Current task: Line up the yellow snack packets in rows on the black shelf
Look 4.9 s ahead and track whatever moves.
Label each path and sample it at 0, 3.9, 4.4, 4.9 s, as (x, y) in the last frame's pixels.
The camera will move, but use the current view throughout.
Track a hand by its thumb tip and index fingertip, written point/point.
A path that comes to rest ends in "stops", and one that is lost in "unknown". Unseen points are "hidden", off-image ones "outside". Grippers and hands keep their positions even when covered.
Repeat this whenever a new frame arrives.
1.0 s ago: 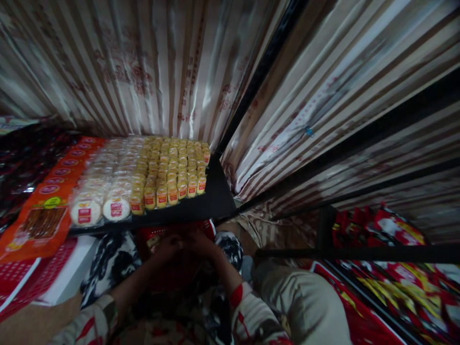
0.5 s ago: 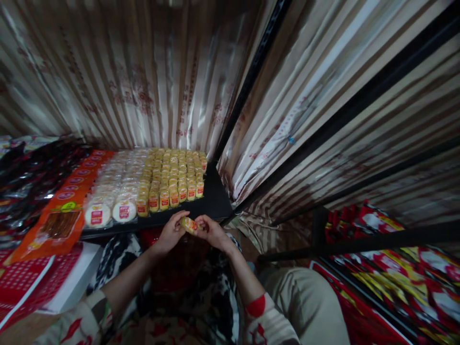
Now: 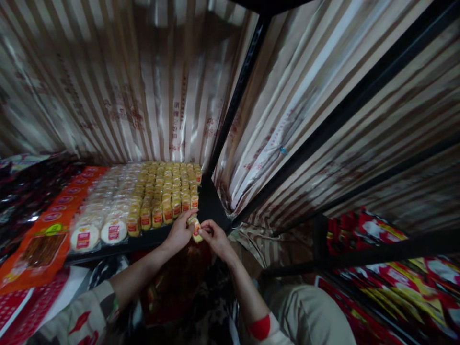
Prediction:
yellow snack packet: (195, 228) (199, 178) stops
left hand: (192, 225)/(198, 211) (197, 259)/(197, 260) unknown

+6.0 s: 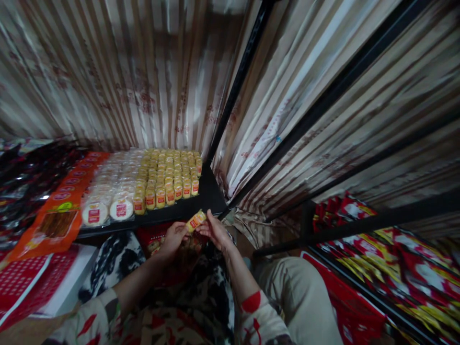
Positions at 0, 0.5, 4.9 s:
yellow snack packet: (195, 221) (210, 203) (200, 172)
left hand: (192, 226)/(187, 227) (207, 207)/(204, 208) (195, 222)/(193, 219)
right hand: (206, 210)/(199, 219) (212, 204)/(211, 199) (196, 225)/(195, 215)

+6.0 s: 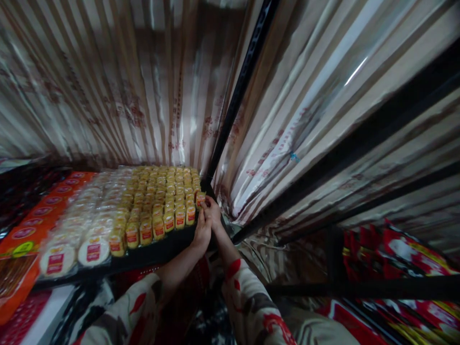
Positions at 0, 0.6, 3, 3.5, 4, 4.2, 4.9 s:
yellow snack packet: hidden hidden hidden hidden (178, 271) (178, 273) (199, 237)

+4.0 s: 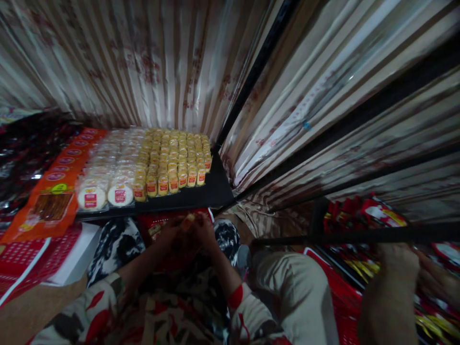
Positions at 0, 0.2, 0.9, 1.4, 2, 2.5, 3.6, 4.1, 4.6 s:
yellow snack packet: (189, 219) (190, 221) (211, 193) (214, 171) (209, 170) stops
left hand: (187, 225)/(187, 220) (186, 226)/(186, 221) (209, 194)/(215, 183) (209, 196)/(214, 188) (204, 194)/(207, 188) (204, 194)/(207, 188) unknown
right hand: (195, 222)/(195, 213) (197, 225)/(194, 211) (212, 199)/(211, 192) (215, 174)/(215, 171) (211, 171)/(211, 167) (211, 173)/(213, 165) unknown

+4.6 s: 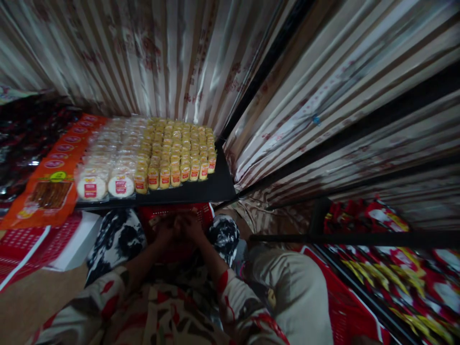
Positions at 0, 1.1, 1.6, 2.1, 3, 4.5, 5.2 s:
yellow snack packet: (178, 223) (205, 195) (217, 171) (213, 170) stops
left hand: (176, 226)/(178, 223) (200, 193)/(207, 182) (208, 195)/(213, 189) (206, 195)/(209, 192) (208, 200)/(212, 197) (188, 222)/(186, 215) unknown
right hand: (185, 222)/(179, 218) (206, 199)/(204, 193) (216, 175)/(216, 172) (214, 174)/(219, 167) (217, 172)/(215, 169) unknown

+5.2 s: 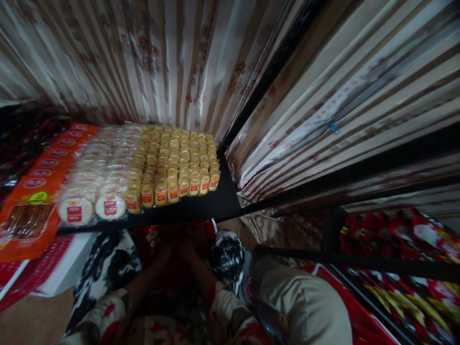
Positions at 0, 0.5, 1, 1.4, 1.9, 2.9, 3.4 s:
yellow snack packet: hidden hidden (194, 227) (214, 196) (220, 143) (223, 137) (221, 141)
right hand: (177, 239)/(172, 238) (185, 238)/(186, 230) (196, 234)/(198, 225) (219, 200)/(215, 190) (235, 164)/(234, 158) (231, 169)/(224, 163) (228, 169)/(222, 165)

